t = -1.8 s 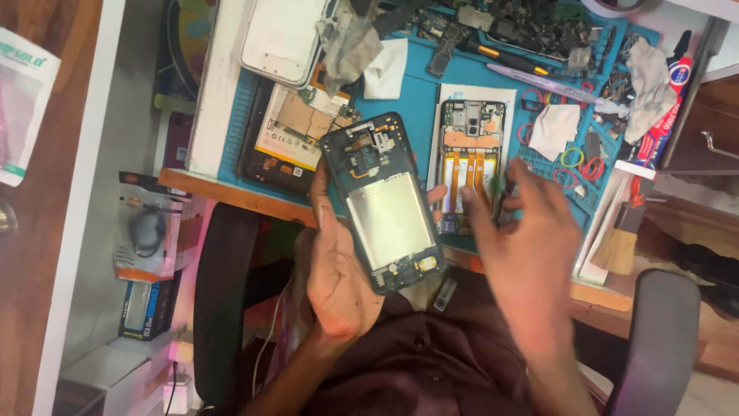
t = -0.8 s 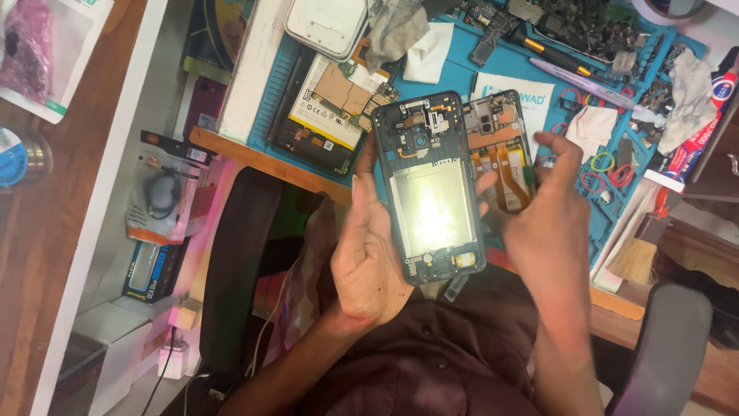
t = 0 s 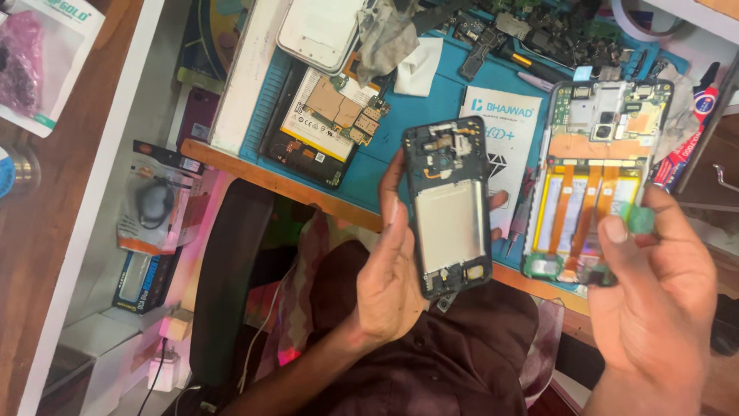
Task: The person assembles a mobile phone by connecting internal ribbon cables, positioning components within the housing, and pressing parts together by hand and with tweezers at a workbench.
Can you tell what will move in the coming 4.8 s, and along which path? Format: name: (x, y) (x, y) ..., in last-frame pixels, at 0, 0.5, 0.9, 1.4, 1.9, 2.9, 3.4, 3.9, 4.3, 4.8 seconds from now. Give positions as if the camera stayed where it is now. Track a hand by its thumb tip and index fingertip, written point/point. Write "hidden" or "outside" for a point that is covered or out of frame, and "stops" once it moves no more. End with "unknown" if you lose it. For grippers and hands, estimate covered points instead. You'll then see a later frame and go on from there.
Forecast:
black phone back housing with silver plate: (448, 208) (477, 229) (482, 237) (482, 245) (483, 242) (492, 242) (476, 240) (415, 217) (446, 227) (451, 227)
phone screen assembly with battery and orange ribbon cables: (595, 183) (511, 129) (480, 143) stops
left hand: (393, 202)/(412, 140) (447, 236)/(438, 155) (473, 253)/(452, 171) (490, 268)/(468, 181) (495, 262)/(469, 181) (518, 272)/(490, 187) (489, 249)/(463, 172) (404, 224)/(385, 151) (375, 201)/(422, 163) (381, 204)/(433, 165)
right hand: (616, 236)/(623, 193) (514, 191)/(539, 142) (556, 175)/(554, 134) (501, 195)/(513, 169) (504, 182)/(500, 162) (501, 201)/(502, 182) (506, 179)/(491, 161) (475, 179)/(504, 148) (448, 220)/(458, 200) (443, 210)/(449, 193)

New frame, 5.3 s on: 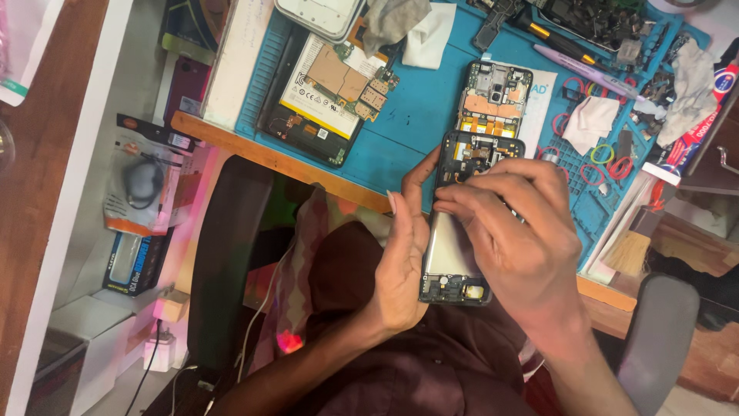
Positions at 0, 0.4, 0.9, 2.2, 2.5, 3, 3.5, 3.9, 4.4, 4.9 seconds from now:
black phone back housing with silver plate: (460, 220) (462, 213) (461, 211) (460, 209) (411, 185) (382, 172) (369, 167) (421, 166) (463, 162) (482, 189)
phone screen assembly with battery and orange ribbon cables: (490, 119) (490, 119) (490, 119) (490, 119) (490, 119) (486, 128) (471, 143) (596, 149) (664, 179) (623, 190)
left hand: (388, 190)/(445, 148) (386, 190)/(436, 144) (386, 188)/(437, 141) (386, 189)/(430, 133) (338, 184)/(366, 111) (303, 163)/(342, 98) (288, 154)/(338, 94) (345, 146)/(387, 85) (405, 151)/(420, 90) (436, 177)/(446, 119)
right hand: (446, 202)/(453, 185) (445, 202)/(455, 191) (456, 196)/(460, 185) (528, 155)/(548, 114) (452, 178)/(528, 125) (451, 150)/(521, 125) (489, 150)/(495, 127) (621, 167)/(619, 128) (674, 193)/(678, 128) (625, 198)/(643, 156)

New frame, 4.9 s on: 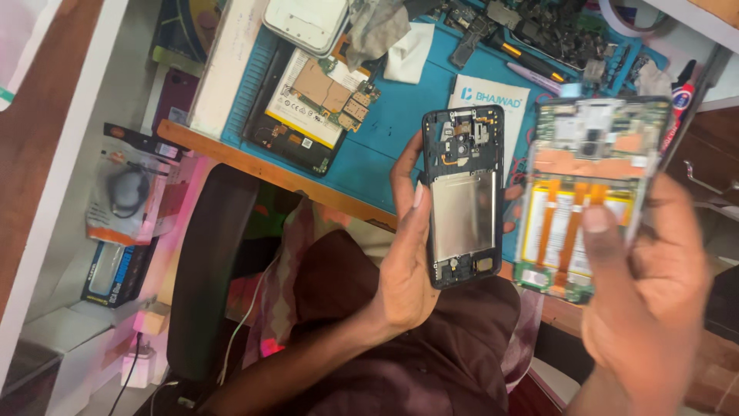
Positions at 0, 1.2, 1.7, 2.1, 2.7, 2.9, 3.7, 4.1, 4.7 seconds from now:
black phone back housing with silver plate: (463, 196) (468, 199) (464, 199) (467, 200) (465, 201) (464, 202) (446, 188) (449, 179) (472, 192)
phone screen assembly with battery and orange ribbon cables: (587, 196) (520, 181) (546, 180) (522, 180) (501, 181) (490, 180) (459, 176) (464, 174) (482, 181)
left hand: (418, 185)/(428, 130) (426, 200)/(432, 148) (428, 197)/(433, 144) (428, 202)/(431, 149) (425, 200)/(430, 150) (427, 202)/(428, 151) (407, 201)/(441, 144) (422, 206)/(447, 153) (476, 213)/(464, 155)
right hand: (595, 205)/(611, 166) (526, 206)/(569, 161) (552, 202)/(603, 155) (527, 203)/(570, 156) (516, 210)/(551, 161) (503, 204)/(536, 149) (459, 223)/(471, 158) (459, 222)/(473, 159) (485, 224)/(491, 163)

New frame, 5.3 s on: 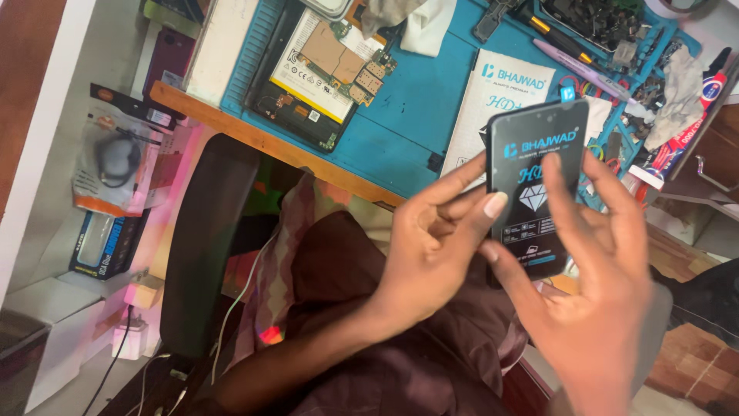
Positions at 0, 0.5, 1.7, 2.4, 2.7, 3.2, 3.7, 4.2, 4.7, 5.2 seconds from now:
black phone back housing with silver plate: (490, 185) (516, 193) (502, 191) (499, 192) (498, 192) (501, 190) (503, 192) (500, 184) (490, 188) (486, 188)
phone screen assembly with battery and orange ribbon cables: (535, 191) (566, 198) (613, 194) (586, 206) (581, 211) (583, 212) (585, 214) (595, 208) (594, 214) (601, 209)
left hand: (496, 205)/(495, 151) (503, 204)/(508, 150) (465, 195)/(459, 124) (466, 178)/(451, 122) (462, 176)/(455, 118) (460, 180)/(453, 116) (470, 185)/(458, 121) (519, 188)/(464, 110) (522, 188)/(490, 146) (507, 200)/(494, 144)
right hand: (491, 250)/(551, 164) (521, 250)/(619, 165) (563, 253)/(618, 175) (528, 251)/(582, 197) (519, 255)/(576, 204) (522, 254)/(577, 210) (519, 254)/(577, 211) (516, 256)/(590, 203) (510, 252)/(582, 197) (519, 252)/(614, 188)

